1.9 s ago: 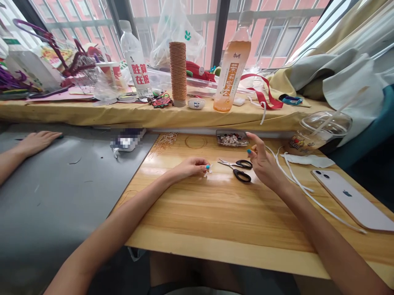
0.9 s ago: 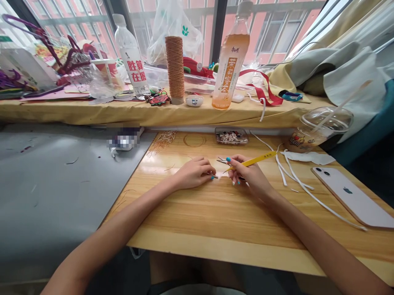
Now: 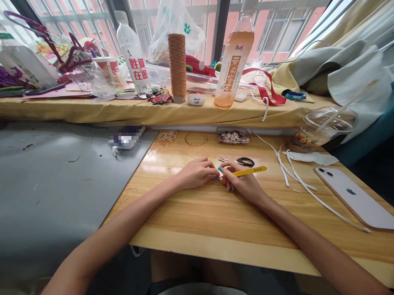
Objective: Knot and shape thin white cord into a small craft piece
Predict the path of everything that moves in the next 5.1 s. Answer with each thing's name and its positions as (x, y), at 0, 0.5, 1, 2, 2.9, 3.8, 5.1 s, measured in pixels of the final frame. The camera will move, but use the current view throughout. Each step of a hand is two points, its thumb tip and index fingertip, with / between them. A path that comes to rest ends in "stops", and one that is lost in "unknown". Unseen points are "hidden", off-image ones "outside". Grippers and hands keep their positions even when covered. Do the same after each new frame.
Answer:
yellow tweezers: (245, 172) (242, 171) (247, 169) (240, 168) (248, 168) (241, 173) (255, 174)
small knotted cord piece: (217, 178) (217, 176) (214, 176) (217, 176) (219, 184) (220, 179) (216, 168)
left hand: (215, 176)/(218, 178) (212, 178)/(218, 181) (209, 176)/(216, 173) (216, 178)/(214, 177) (216, 183)/(220, 181) (215, 182)/(216, 185) (216, 169)/(221, 161)
right hand: (222, 168)/(220, 169) (220, 167)/(217, 169) (223, 165)/(225, 167) (222, 168)/(222, 171) (227, 163)/(231, 168) (219, 169)/(222, 176) (228, 165)/(229, 167)

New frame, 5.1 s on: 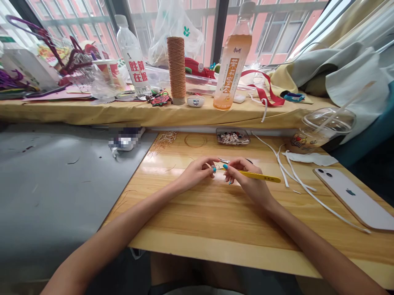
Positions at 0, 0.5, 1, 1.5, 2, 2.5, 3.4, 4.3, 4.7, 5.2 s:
yellow tweezers: (254, 175) (255, 177) (254, 178) (251, 181) (257, 180) (251, 185) (249, 188) (242, 180) (243, 178) (269, 164)
left hand: (215, 170)/(221, 162) (215, 168)/(218, 163) (208, 162)/(211, 161) (208, 165)/(211, 163) (218, 170)/(220, 170) (216, 171)/(218, 177) (215, 170)/(217, 175) (214, 172)/(219, 174) (218, 168)/(219, 173) (213, 175)/(219, 171)
right hand: (227, 166)/(228, 168) (231, 165)/(231, 159) (229, 167)/(229, 162) (228, 167)/(228, 163) (234, 164)/(235, 160) (231, 168)/(229, 164) (227, 170)/(225, 165) (223, 170)/(221, 173) (224, 168)/(219, 169) (237, 156)/(233, 169)

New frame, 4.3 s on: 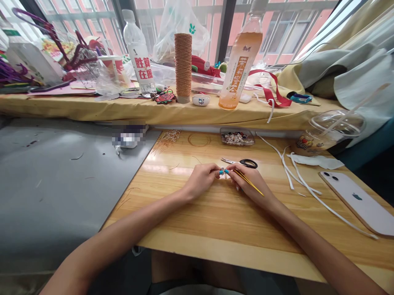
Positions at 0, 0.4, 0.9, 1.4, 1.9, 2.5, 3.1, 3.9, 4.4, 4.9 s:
yellow tweezers: (247, 181) (248, 179) (276, 166) (254, 173) (251, 181) (251, 177) (251, 176) (251, 172) (251, 172) (252, 176)
small knotted cord piece: (223, 173) (225, 173) (220, 177) (222, 181) (224, 181) (223, 181) (224, 179) stops
left hand: (219, 172)/(223, 175) (222, 168)/(224, 174) (218, 175)/(223, 171) (220, 180)/(225, 181) (222, 182)/(225, 180) (221, 180)/(225, 181) stops
right hand: (228, 170)/(225, 173) (229, 169)/(223, 169) (244, 157)/(238, 169) (228, 169)/(228, 170) (227, 174)/(228, 176) (225, 173)/(227, 178) stops

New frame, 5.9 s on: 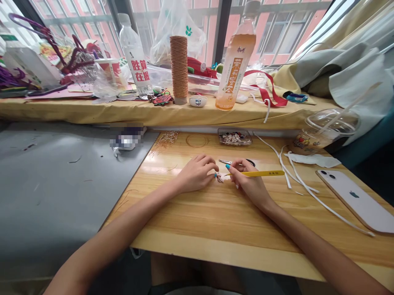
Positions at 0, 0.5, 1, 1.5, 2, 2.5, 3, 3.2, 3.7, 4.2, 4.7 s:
yellow tweezers: (256, 174) (247, 175) (244, 178) (252, 173) (250, 177) (248, 177) (247, 177) (251, 174) (246, 182) (262, 148) (250, 139)
small knotted cord piece: (219, 179) (220, 179) (219, 179) (216, 178) (221, 181) (222, 180) (222, 179) (222, 179) (219, 178) (240, 143) hidden
left hand: (214, 174)/(219, 172) (215, 180)/(219, 180) (214, 179)/(219, 183) (213, 174)/(220, 179) (220, 181)/(220, 182) (219, 180)/(221, 181) (218, 182)/(222, 184) (217, 181)/(221, 181) (217, 178)/(217, 175) (212, 166)/(214, 156) (212, 160)/(213, 157)
right hand: (229, 166)/(232, 168) (223, 170)/(225, 173) (222, 172)/(222, 175) (227, 167)/(230, 169) (224, 171)/(227, 173) (222, 171)/(224, 174) (223, 170)/(224, 171) (226, 167)/(227, 168) (225, 175)/(223, 177) (243, 145)/(240, 144) (248, 136)/(249, 131)

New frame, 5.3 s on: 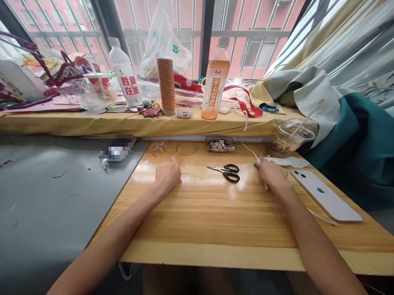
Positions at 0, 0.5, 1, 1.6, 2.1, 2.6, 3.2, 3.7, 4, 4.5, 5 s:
yellow tweezers: (177, 155) (169, 162) (161, 169) stops
shorter white cord: (266, 179) (252, 150) (197, 177) (190, 167) (213, 181) (211, 174) (208, 176) (218, 197) (217, 200) (218, 197) (215, 195)
long white cord: (307, 209) (277, 195) (235, 215) stops
left hand: (172, 167)/(173, 166) (163, 169)/(160, 164) (198, 164)/(199, 176) (193, 159)/(202, 162) (208, 182)/(218, 168) (209, 179)/(210, 184) (210, 179)/(211, 188) (206, 171)/(207, 174) (203, 172)/(204, 179) (205, 171)/(206, 174) (201, 169)/(202, 171)
right hand: (260, 165)/(264, 166) (250, 162)/(249, 167) (200, 187)/(201, 181) (232, 173)/(232, 176) (220, 164)/(217, 165) (217, 165)/(213, 162) (215, 166)/(210, 164) (206, 178)/(206, 189) (204, 182)/(197, 186) (203, 180)/(210, 192) (204, 178)/(202, 185)

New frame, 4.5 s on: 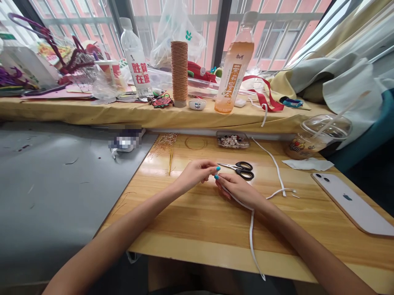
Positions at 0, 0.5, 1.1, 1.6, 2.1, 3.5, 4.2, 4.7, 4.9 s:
shorter white cord: (235, 197) (231, 196) (238, 196) (234, 195) (216, 180) (227, 167) (221, 167) (223, 166) (224, 166)
left hand: (218, 168)/(219, 171) (213, 166)/(214, 168) (214, 164)/(213, 167) (211, 165)/(212, 167) (209, 162)/(214, 160) (212, 172)/(207, 173) (215, 175)/(218, 167) (208, 169)/(220, 162) (208, 170)/(220, 163)
right hand: (216, 177)/(223, 191) (217, 175)/(213, 182) (220, 174)/(222, 182) (221, 173)/(216, 179) (212, 182)/(206, 182) (240, 155)/(241, 165) (228, 165)/(223, 167) (227, 166)/(228, 178) (229, 163)/(226, 173)

